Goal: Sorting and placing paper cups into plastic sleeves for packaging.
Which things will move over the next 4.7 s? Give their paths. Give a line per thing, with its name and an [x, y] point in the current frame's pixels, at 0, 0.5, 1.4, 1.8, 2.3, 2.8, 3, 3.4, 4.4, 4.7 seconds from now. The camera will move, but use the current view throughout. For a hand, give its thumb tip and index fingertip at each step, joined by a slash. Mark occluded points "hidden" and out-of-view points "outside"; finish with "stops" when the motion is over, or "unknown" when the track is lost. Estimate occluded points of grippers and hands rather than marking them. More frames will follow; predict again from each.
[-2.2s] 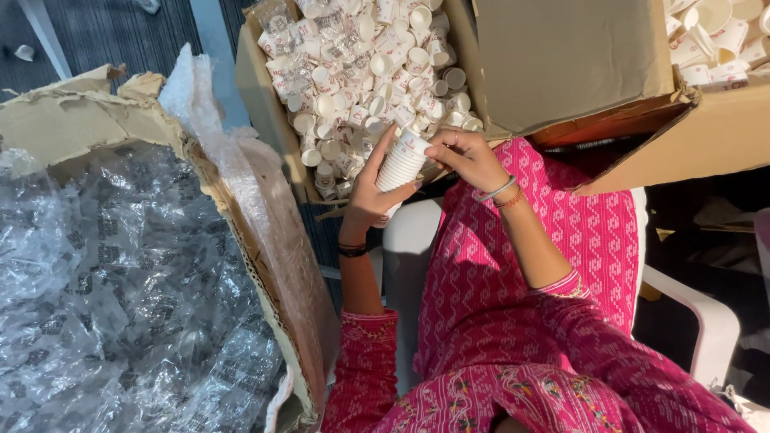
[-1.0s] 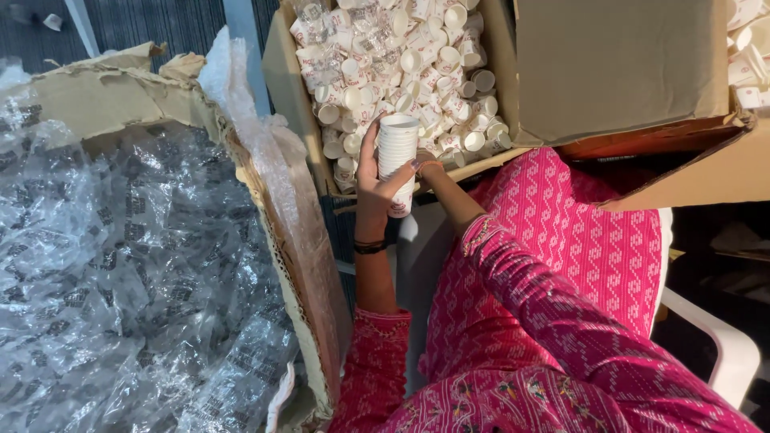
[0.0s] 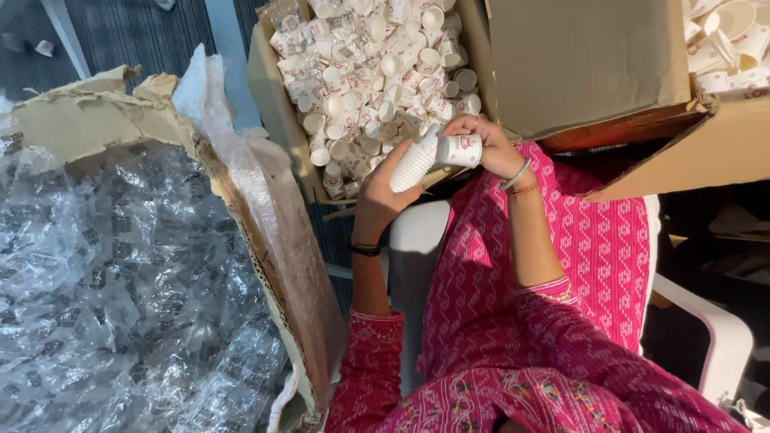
stack of white paper cups: [413, 164] [418, 170] [400, 163] [355, 169] [360, 165] [364, 163] [369, 166] [366, 157] [354, 172] [363, 165]
single white paper cup: [460, 150] [483, 145] [408, 127] hidden hidden hidden hidden hidden hidden hidden
clear plastic sleeve: hidden hidden hidden [348, 37] [348, 37] [337, 17] [356, 38] [424, 97] [439, 244] [460, 263]
left hand: [418, 185]/[405, 139] [425, 191]/[418, 143] [415, 185]/[390, 121] [363, 174]/[306, 122] [367, 165]/[319, 121] [372, 163]/[325, 120] [378, 164]/[332, 120] [382, 165]/[327, 120] [381, 172]/[311, 196] [393, 167]/[322, 183]
right hand: [453, 148]/[446, 136] [471, 143]/[466, 130] [442, 102]/[431, 102] [382, 118]/[386, 118] [378, 98]/[375, 78] [376, 91]/[373, 86] [398, 69]/[395, 66] [433, 123]/[440, 116] [413, 171]/[406, 174] [419, 182]/[401, 161]

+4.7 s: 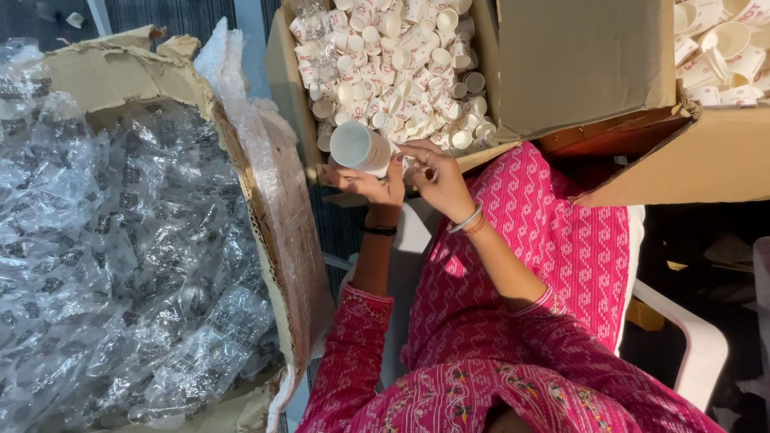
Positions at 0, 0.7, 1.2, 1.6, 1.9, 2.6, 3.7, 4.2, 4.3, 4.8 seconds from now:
stack of white paper cups: [363, 150] [429, 118] [449, 109] [428, 124] [433, 120] [419, 134] [433, 153] [434, 157] [439, 153] [443, 153]
clear plastic sleeve: [407, 166] [406, 117] [449, 117] [455, 164] [447, 176] [429, 153] [439, 141] [435, 128] [429, 135] [426, 136]
left hand: [392, 156]/[323, 162] [395, 143]/[388, 132] [415, 154]/[413, 148] [401, 163]/[404, 158] [393, 160]/[395, 157] [397, 152]/[391, 148] [402, 148]/[398, 145] [396, 148]/[394, 147] [399, 151]/[397, 148] [406, 151]/[406, 147]
right hand: [414, 170]/[399, 148] [419, 158]/[425, 133] [430, 149]/[436, 127] [421, 158]/[425, 138] [416, 158]/[416, 144] [414, 161]/[423, 137] [447, 147]/[436, 146] [451, 155]/[439, 132] [453, 150]/[441, 128] [453, 154]/[437, 146]

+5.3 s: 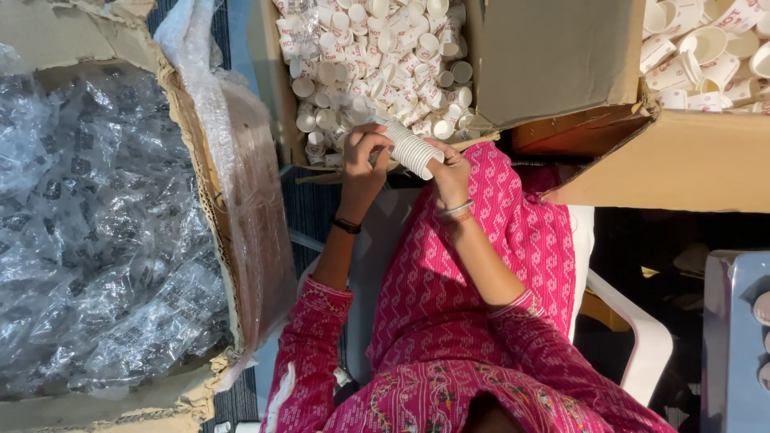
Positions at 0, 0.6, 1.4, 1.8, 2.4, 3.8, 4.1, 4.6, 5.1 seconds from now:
stack of white paper cups: [411, 150] [402, 137] [405, 152] [411, 150] [404, 149] [437, 127] [445, 122] [440, 160] [479, 228]
clear plastic sleeve: [367, 118] [376, 108] [393, 134] [388, 124] [382, 124] [437, 127] [445, 122] [440, 162] [479, 228]
left hand: [389, 149]/[387, 144] [388, 150]/[390, 144] [387, 150]/[382, 146] [402, 152]/[399, 149] [395, 147]/[396, 146] [408, 126]/[403, 125] [418, 124]/[413, 122] [411, 154]/[416, 155] [452, 220]/[459, 223]
right hand: [424, 154]/[426, 139] [418, 150]/[426, 139] [425, 152]/[423, 146] [419, 153]/[424, 140] [417, 152]/[427, 149] [453, 129]/[464, 126] [489, 128]/[498, 123] [582, 290]/[593, 283] [596, 299]/[590, 295]

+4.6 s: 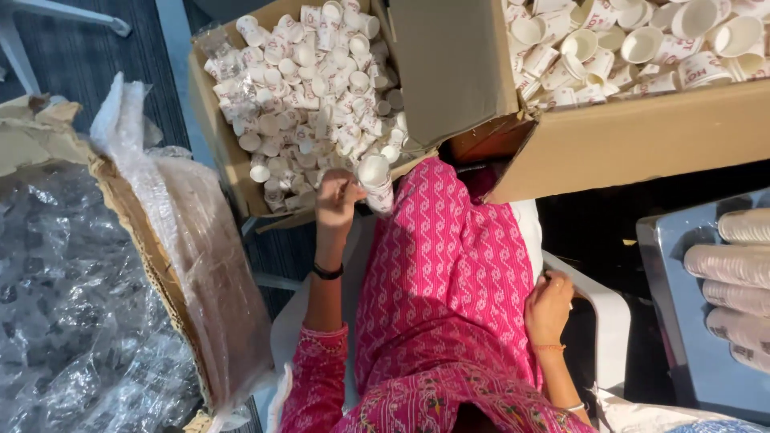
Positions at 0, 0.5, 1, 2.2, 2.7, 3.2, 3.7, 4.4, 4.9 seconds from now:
stack of white paper cups: [377, 182] [419, 239] [412, 242] [427, 200] [459, 215] [459, 219] [463, 240] [478, 239] [448, 226]
clear plastic sleeve: [377, 184] [419, 239] [412, 242] [427, 200] [457, 216] [459, 219] [463, 240] [479, 235] [447, 224]
left hand: [348, 182]/[353, 182] [393, 237]/[398, 239] [387, 240]/[394, 232] [405, 212]/[406, 206] [440, 219]/[440, 219] [450, 215]/[448, 209] [440, 236]/[445, 227] [464, 241]/[459, 242] [431, 238]/[435, 223]
right hand: [540, 277]/[550, 268] [566, 281]/[561, 277] [597, 261]/[591, 257] [532, 266]/[531, 260] [477, 217]/[479, 186] [459, 208]/[467, 205] [469, 229]/[469, 222] [483, 234]/[482, 228] [455, 225]/[458, 218]

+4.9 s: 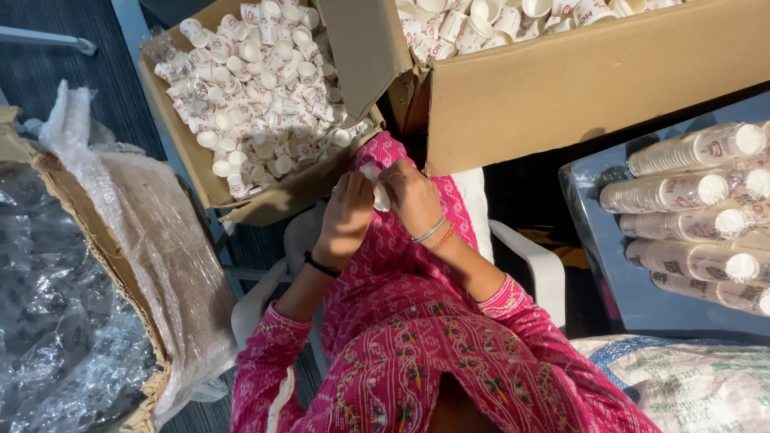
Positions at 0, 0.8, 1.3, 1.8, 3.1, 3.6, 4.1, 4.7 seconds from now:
stack of white paper cups: [378, 189] [362, 168] [347, 167] [338, 159] [339, 169] [365, 190] [363, 201] [502, 197]
clear plastic sleeve: [377, 186] [362, 166] [347, 164] [338, 156] [339, 158] [365, 188] [363, 204] [504, 198]
left hand: [364, 202]/[366, 187] [348, 173]/[345, 168] [335, 172]/[335, 153] [325, 151]/[320, 152] [346, 166]/[326, 129] [369, 174]/[352, 134] [374, 168]/[352, 173] [443, 193]/[449, 190]
right hand: [383, 187]/[386, 180] [370, 168]/[371, 158] [350, 155]/[359, 152] [340, 147]/[348, 144] [379, 119]/[380, 114] [381, 136]/[373, 146] [381, 145]/[361, 150] [449, 203]/[475, 179]

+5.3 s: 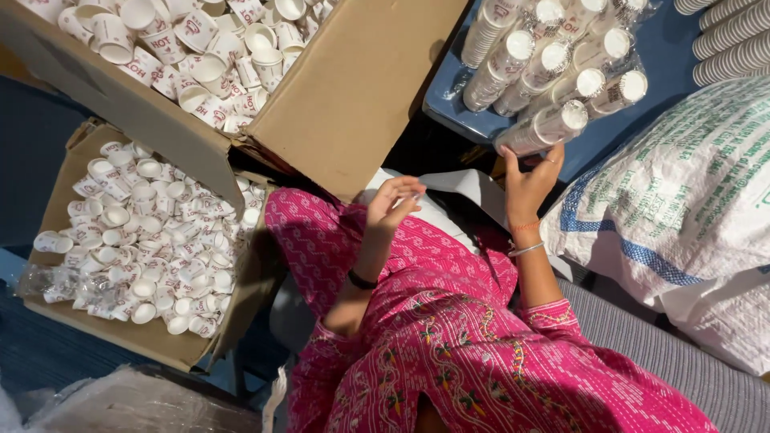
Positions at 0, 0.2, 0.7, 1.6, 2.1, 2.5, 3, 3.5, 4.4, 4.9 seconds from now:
stack of white paper cups: [541, 129] [539, 123] [545, 139] [538, 137] [542, 142] [545, 109] hidden hidden hidden hidden
clear plastic sleeve: [541, 129] [539, 123] [545, 139] [538, 137] [542, 142] [545, 109] hidden hidden hidden hidden
bunch of sleeved cup stacks: [559, 54] [559, 54] [564, 63] [562, 73] [566, 75] [564, 50] [564, 50] hidden hidden hidden
left hand: [407, 192]/[413, 183] [473, 197]/[431, 114] [493, 145]/[475, 48] [497, 136]/[496, 33] [533, 63]/[522, 5] [416, 81]/[449, 53] [143, 280]/[152, 257] [164, 287]/[141, 297] [113, 299]/[127, 299] [139, 266]/[161, 259]
right hand: [505, 150]/[554, 132] [503, 143]/[547, 137] [501, 152]/[614, 131] [493, 150]/[604, 135] [496, 151]/[608, 137] [535, 125]/[623, 131] [287, 262]/[285, 227] [166, 245]/[153, 217] [71, 230]/[103, 213] [142, 234]/[151, 216]

